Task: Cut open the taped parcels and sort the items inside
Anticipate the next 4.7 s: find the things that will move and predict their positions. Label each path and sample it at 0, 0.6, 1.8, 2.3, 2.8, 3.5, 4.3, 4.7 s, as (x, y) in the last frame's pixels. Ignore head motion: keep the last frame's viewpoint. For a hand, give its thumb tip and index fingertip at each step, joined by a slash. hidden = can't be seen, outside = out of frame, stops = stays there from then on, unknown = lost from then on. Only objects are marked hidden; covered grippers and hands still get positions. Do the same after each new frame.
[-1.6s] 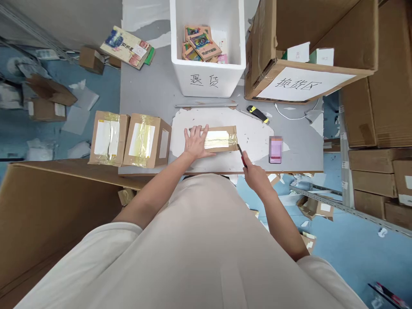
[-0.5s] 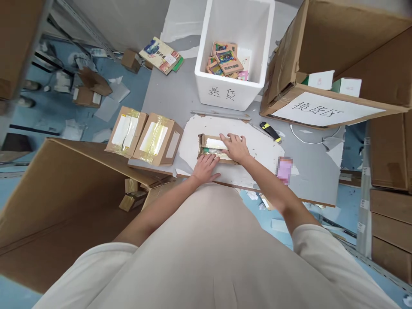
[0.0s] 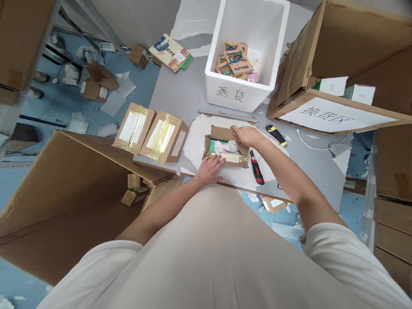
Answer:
small taped cardboard parcel: (227, 151) (224, 150) (227, 150) (226, 152) (227, 153) (225, 151) (233, 125) (233, 121)
green and white product box: (222, 148) (222, 148) (222, 148) (222, 148) (222, 148) (221, 148) (235, 175) (229, 169)
left hand: (222, 176)/(225, 158) (211, 164)/(215, 139) (217, 158)/(211, 156) (213, 163)/(207, 150) (212, 166)/(204, 134) (214, 163)/(206, 131) (218, 142)/(215, 112) (224, 164)/(226, 140)
right hand: (233, 132)/(234, 130) (234, 159)/(231, 145) (237, 158)/(239, 156) (249, 160)/(249, 158) (254, 159)/(250, 152) (239, 153)/(239, 140) (254, 165)/(256, 143) (229, 170)/(227, 153)

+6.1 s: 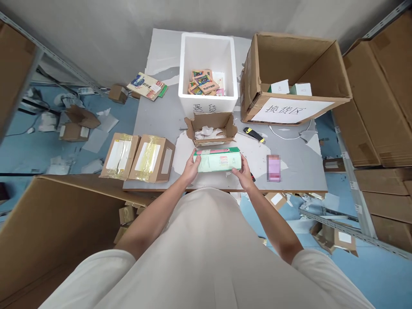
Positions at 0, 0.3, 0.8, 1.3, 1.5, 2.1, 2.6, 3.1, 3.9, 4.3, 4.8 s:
green and white product box: (218, 160) (218, 164) (218, 170) (216, 170) (216, 170) (214, 167) (216, 168) (235, 164) stops
light blue thermos bottle: hidden hidden hidden (216, 167) (217, 167) (215, 166) (220, 154) (217, 141) (218, 142) (219, 142) (224, 149)
left hand: (199, 156)/(197, 147) (208, 167)/(211, 163) (218, 181)/(215, 157) (210, 175)/(212, 162) (211, 181)/(215, 159) (215, 179)/(214, 157) (218, 180)/(212, 155) (201, 170)/(209, 158) (199, 169)/(213, 161) (212, 173)/(204, 155) (196, 167)/(219, 165)
right hand: (233, 166)/(239, 151) (223, 173)/(223, 158) (223, 179)/(217, 172) (223, 175)/(220, 168) (221, 177)/(221, 160) (219, 168)/(213, 164) (228, 154)/(225, 132) (237, 123)/(228, 111) (237, 125)/(230, 111) (232, 126)/(236, 115) (242, 137)/(237, 115)

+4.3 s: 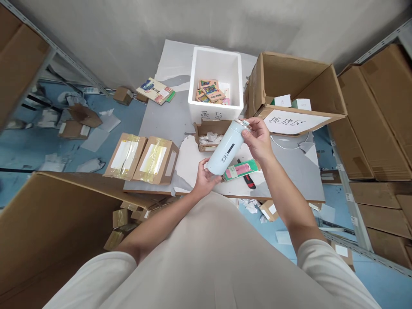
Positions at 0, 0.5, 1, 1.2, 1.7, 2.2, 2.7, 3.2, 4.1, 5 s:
green and white product box: (239, 170) (239, 170) (240, 169) (235, 167) (217, 176) (215, 173) (218, 171) (212, 173) (212, 171) (231, 158)
light blue thermos bottle: (228, 148) (233, 154) (281, 159) (277, 158) (231, 172) (214, 173) hidden hidden hidden hidden
left hand: (219, 177)/(211, 160) (204, 171)/(225, 170) (238, 179)/(238, 162) (230, 178)/(229, 164) (216, 184)/(213, 169) (217, 182)/(212, 166) (218, 179)/(215, 170) (219, 184)/(210, 160) (211, 177)/(209, 168) (201, 160)/(200, 152)
right hand: (243, 133)/(245, 124) (252, 143)/(247, 124) (290, 160)/(306, 149) (287, 162)/(305, 150) (232, 181)/(235, 164) (212, 178)/(212, 170) (239, 168)/(239, 156) (215, 183)/(210, 172) (216, 180)/(210, 171) (239, 166)/(241, 159)

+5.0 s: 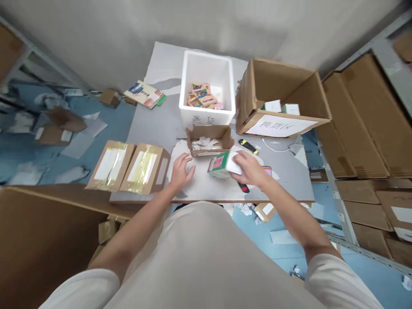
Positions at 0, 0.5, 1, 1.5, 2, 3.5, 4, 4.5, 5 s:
small taped cardboard parcel: (210, 142) (211, 139) (211, 142) (211, 145) (205, 168) (276, 250) (249, 239) stops
green and white product box: (225, 164) (325, 101) (302, 110) (306, 110) stops
left hand: (194, 166)/(194, 158) (198, 152)/(201, 150) (200, 156)/(203, 152) (197, 162)/(191, 149) unknown
right hand: (233, 172)/(235, 165) (337, 95)/(348, 94) (300, 110)/(307, 107) (230, 158)/(231, 147) (212, 191)/(219, 177) unknown

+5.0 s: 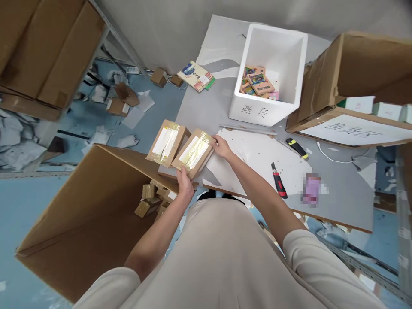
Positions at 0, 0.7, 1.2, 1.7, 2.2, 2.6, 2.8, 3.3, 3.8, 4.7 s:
small taped cardboard parcel: (194, 153) (252, 173) (249, 172) (246, 174) (245, 171) (246, 170) (247, 176) (246, 172) stops
left hand: (181, 166)/(181, 163) (239, 168)/(237, 160) (235, 186)/(231, 167) (232, 171)/(229, 175) (222, 175)/(223, 167) (229, 180)/(229, 173) (230, 171)/(228, 171) (226, 167)/(228, 167) (230, 180)/(229, 171) (221, 175)/(223, 165)
right hand: (210, 143)/(209, 137) (266, 192)/(272, 189) (262, 195)/(269, 185) (270, 182)/(267, 178) (270, 189)/(269, 180) (266, 189)/(264, 183) (273, 183)/(268, 187) (275, 181)/(266, 179) (263, 189)/(265, 179) (268, 186)/(266, 177)

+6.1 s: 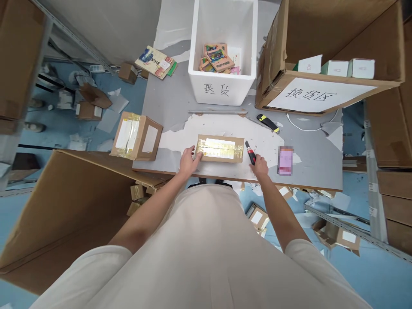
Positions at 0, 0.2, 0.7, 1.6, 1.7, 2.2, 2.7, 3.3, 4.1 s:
red and black utility knife: (251, 154) (259, 148) (215, 148) (267, 157) (271, 157) (255, 163) (255, 161) stops
left hand: (201, 152)/(195, 147) (208, 163)/(207, 152) (207, 163)/(213, 158) (206, 162)/(212, 158) (209, 163)/(213, 157) (220, 164)/(216, 137) stops
right hand: (251, 165)/(255, 157) (260, 154)/(261, 144) (228, 151)/(210, 147) (280, 165)/(262, 154) (279, 166)/(270, 154) (256, 168)/(256, 158) (255, 167)/(257, 157) (256, 169)/(256, 158) (255, 164)/(255, 153)

